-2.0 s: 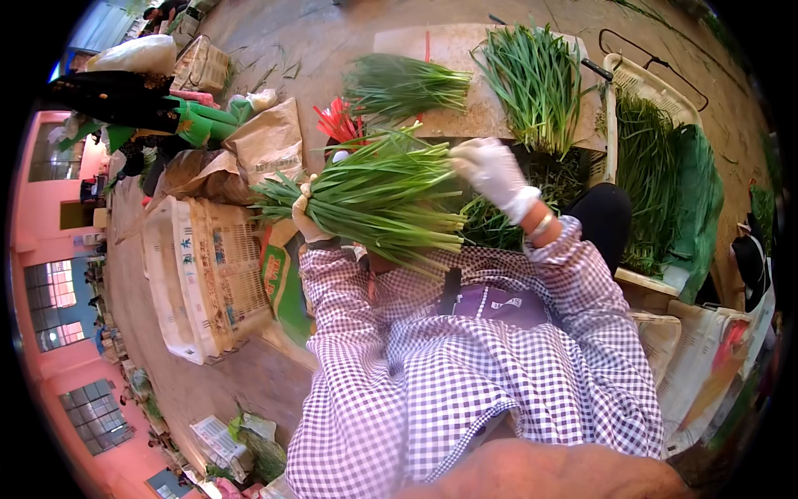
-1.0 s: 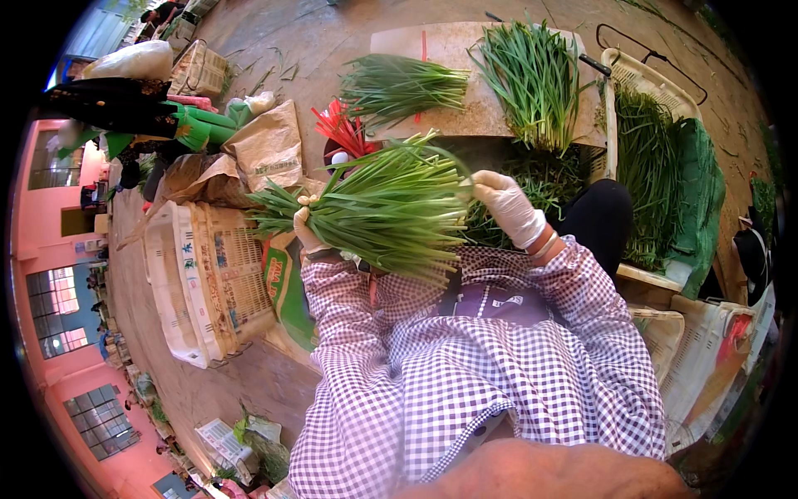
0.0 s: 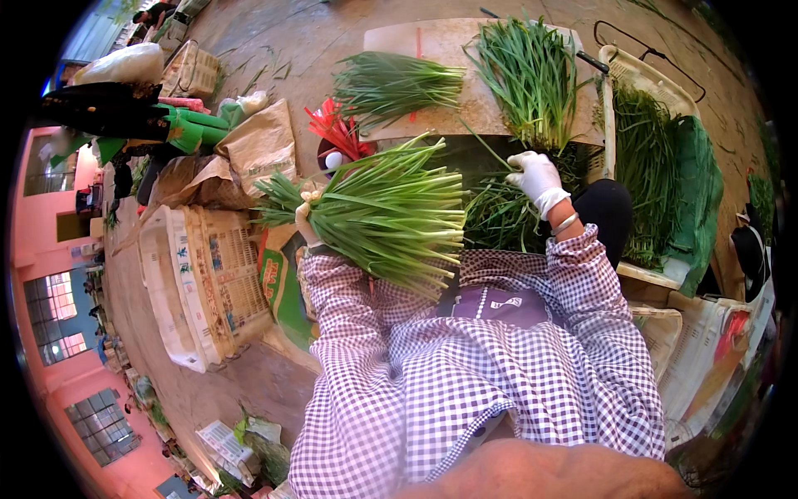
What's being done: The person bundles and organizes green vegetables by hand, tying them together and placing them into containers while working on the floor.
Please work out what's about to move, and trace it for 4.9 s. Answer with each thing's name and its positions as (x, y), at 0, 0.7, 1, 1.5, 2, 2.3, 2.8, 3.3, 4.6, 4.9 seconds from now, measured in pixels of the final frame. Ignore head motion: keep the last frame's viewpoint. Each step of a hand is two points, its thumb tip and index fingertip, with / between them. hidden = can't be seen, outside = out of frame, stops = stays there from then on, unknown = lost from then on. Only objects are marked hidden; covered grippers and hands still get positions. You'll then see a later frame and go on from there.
left hand: (307, 204)/(308, 198) (305, 210)/(308, 200) (299, 207)/(304, 190) (298, 211)/(303, 191) (301, 216)/(300, 203) (306, 211)/(320, 193) stops
right hand: (502, 171)/(508, 160) (500, 188)/(503, 185) (453, 216)/(438, 211) (412, 208)/(407, 199) (455, 291)/(446, 288) (484, 216)/(488, 214) (444, 203)/(444, 200) (453, 241)/(448, 227) (500, 219)/(505, 203) (452, 246)/(444, 225)

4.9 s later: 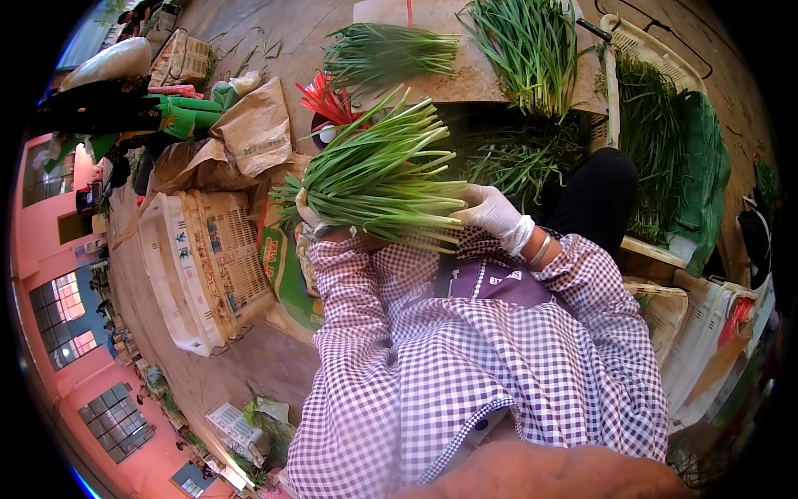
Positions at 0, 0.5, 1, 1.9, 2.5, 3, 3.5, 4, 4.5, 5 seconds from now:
bunch of green chives: (368, 181) (367, 177) (366, 176) (364, 178) (353, 189) (351, 198) (348, 195) (348, 200) stops
left hand: (302, 190)/(318, 169) (300, 186)/(310, 169) (300, 187)/(309, 170) (301, 186)/(311, 170) (284, 190)/(285, 184) (281, 201)/(287, 195) (280, 203)/(284, 202) (280, 203)/(284, 200) (283, 201)/(287, 198) (289, 201)/(295, 193)
right hand: (449, 216)/(441, 194) (438, 209)/(434, 185) (440, 205)/(440, 189) (505, 179)/(496, 174) (436, 200)/(433, 194) (462, 175)/(463, 174) (428, 181)/(416, 176) (447, 166)/(430, 153) (433, 178)/(421, 174) (445, 200)/(426, 158)

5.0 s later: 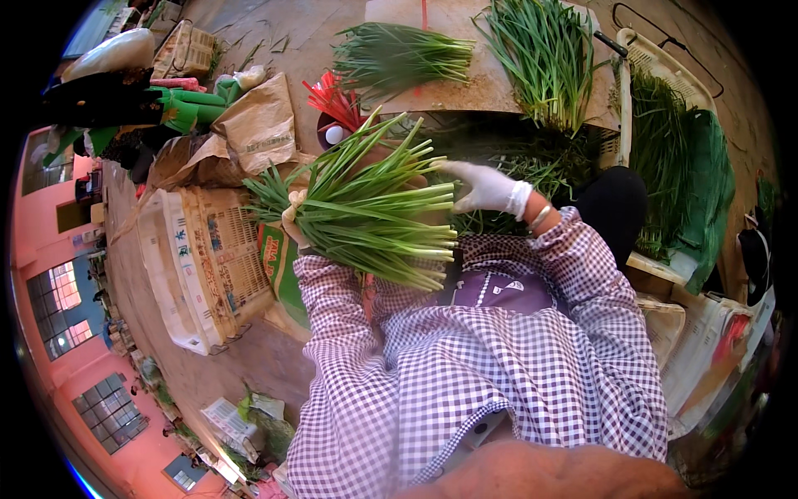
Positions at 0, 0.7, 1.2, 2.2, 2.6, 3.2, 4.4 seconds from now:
bunch of green chives: (359, 210) (358, 208) (353, 209) (335, 220) (332, 244) (334, 238) (326, 238)
left hand: (294, 205)/(301, 197) (293, 204)/(298, 197) (289, 207)/(292, 198) (279, 218)/(283, 214) (294, 246)/(297, 239) (290, 243)/(293, 237) (285, 221)/(289, 216)
right hand: (455, 211)/(437, 167) (461, 175)/(466, 182) (443, 201)/(436, 195) (399, 147)/(412, 146) (428, 173)/(431, 170) (483, 155)/(472, 138) (419, 234)/(414, 209)

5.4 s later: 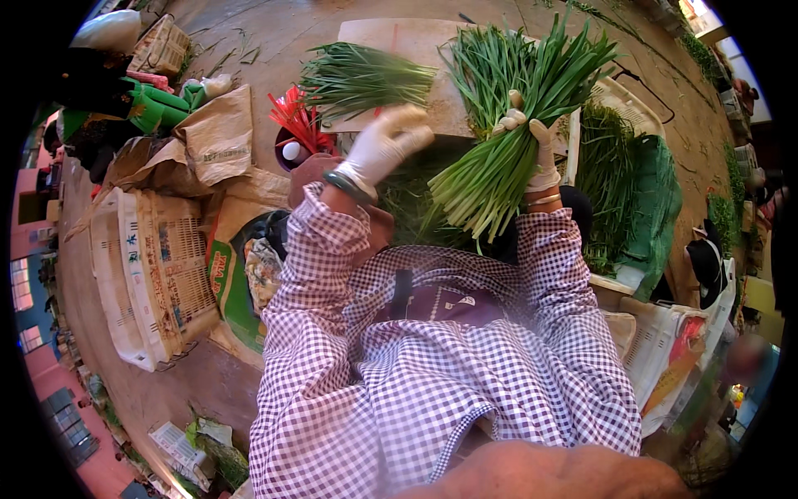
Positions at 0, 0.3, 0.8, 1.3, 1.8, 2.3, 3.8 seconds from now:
bunch of green chives: (521, 131) (509, 109) (444, 106) (418, 103) (417, 120) (393, 114) (391, 147)
left hand: (426, 136)/(422, 109) (500, 187)/(492, 136) (474, 162)/(478, 143) (456, 144)/(470, 135) (423, 142)/(462, 126) (429, 139)/(444, 132) (324, 127)/(333, 118)
right hand: (533, 122)/(511, 95) (489, 111)/(487, 98) (455, 205)/(478, 154) (463, 206)/(480, 161) (477, 184)/(466, 180) (457, 196)/(469, 184) (513, 170)/(511, 151)

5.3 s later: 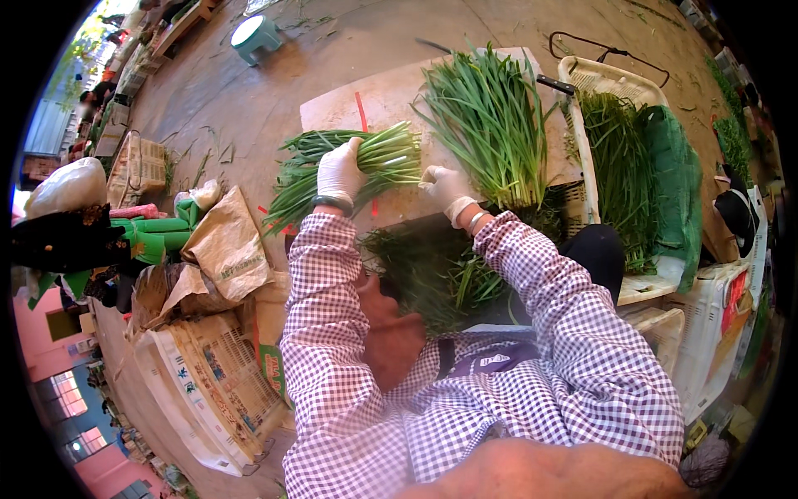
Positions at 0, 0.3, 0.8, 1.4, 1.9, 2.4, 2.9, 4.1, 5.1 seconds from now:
bunch of green chives: (349, 162) (346, 162) (343, 162) (333, 158) (344, 154) (339, 158) (337, 158) (335, 153) (339, 162)
left hand: (369, 161)/(363, 143) (375, 182)/(374, 151) (372, 178)/(375, 140) (383, 183)/(370, 125) (382, 183)/(375, 127) (382, 185)/(374, 128) (381, 184)/(372, 129) (376, 179)/(370, 128) (483, 144)/(454, 141)
right hand: (423, 185)/(427, 180) (421, 165)/(424, 163) (427, 159)/(424, 133) (398, 149)/(389, 127) (433, 114)/(422, 110) (402, 131)/(403, 117) (406, 144)/(410, 139) (410, 141)/(406, 125) (522, 115)/(535, 129)

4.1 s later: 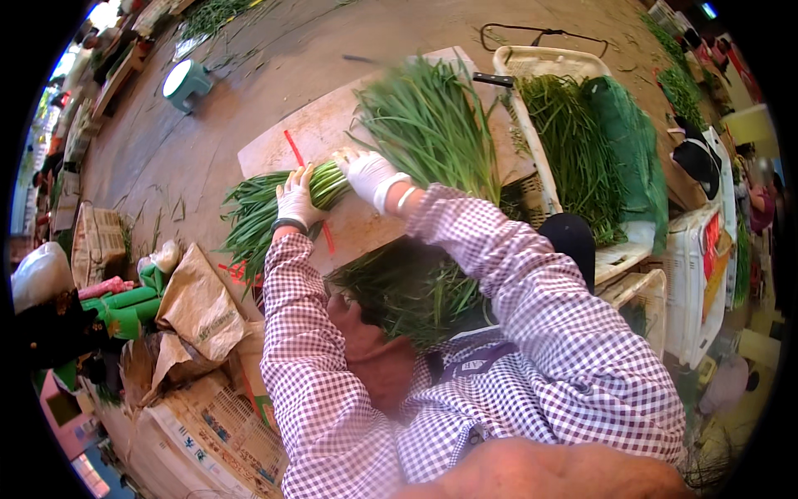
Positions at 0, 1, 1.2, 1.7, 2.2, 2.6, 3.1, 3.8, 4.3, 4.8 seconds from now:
bunch of green chives: (430, 127) (426, 134) (425, 141) (432, 94) (463, 93) (476, 89) (471, 91) (545, 129) (539, 167) (554, 181)
left hand: (326, 216)/(310, 166) (426, 158)/(397, 161) (449, 161)/(434, 150) (471, 149)/(442, 116) (478, 124)/(468, 100) (494, 107)/(480, 81) (436, 203)/(396, 179) (411, 212)/(419, 206) (410, 257)/(458, 228) (475, 267)/(468, 239)
right hand: (351, 173)/(345, 157) (461, 119)/(476, 130) (437, 133)/(431, 152) (468, 126)/(441, 102) (464, 138)/(459, 101) (454, 85)/(449, 60) (454, 68)/(453, 55) (576, 73)/(561, 61) (612, 93)/(603, 89) (646, 116)/(637, 120)

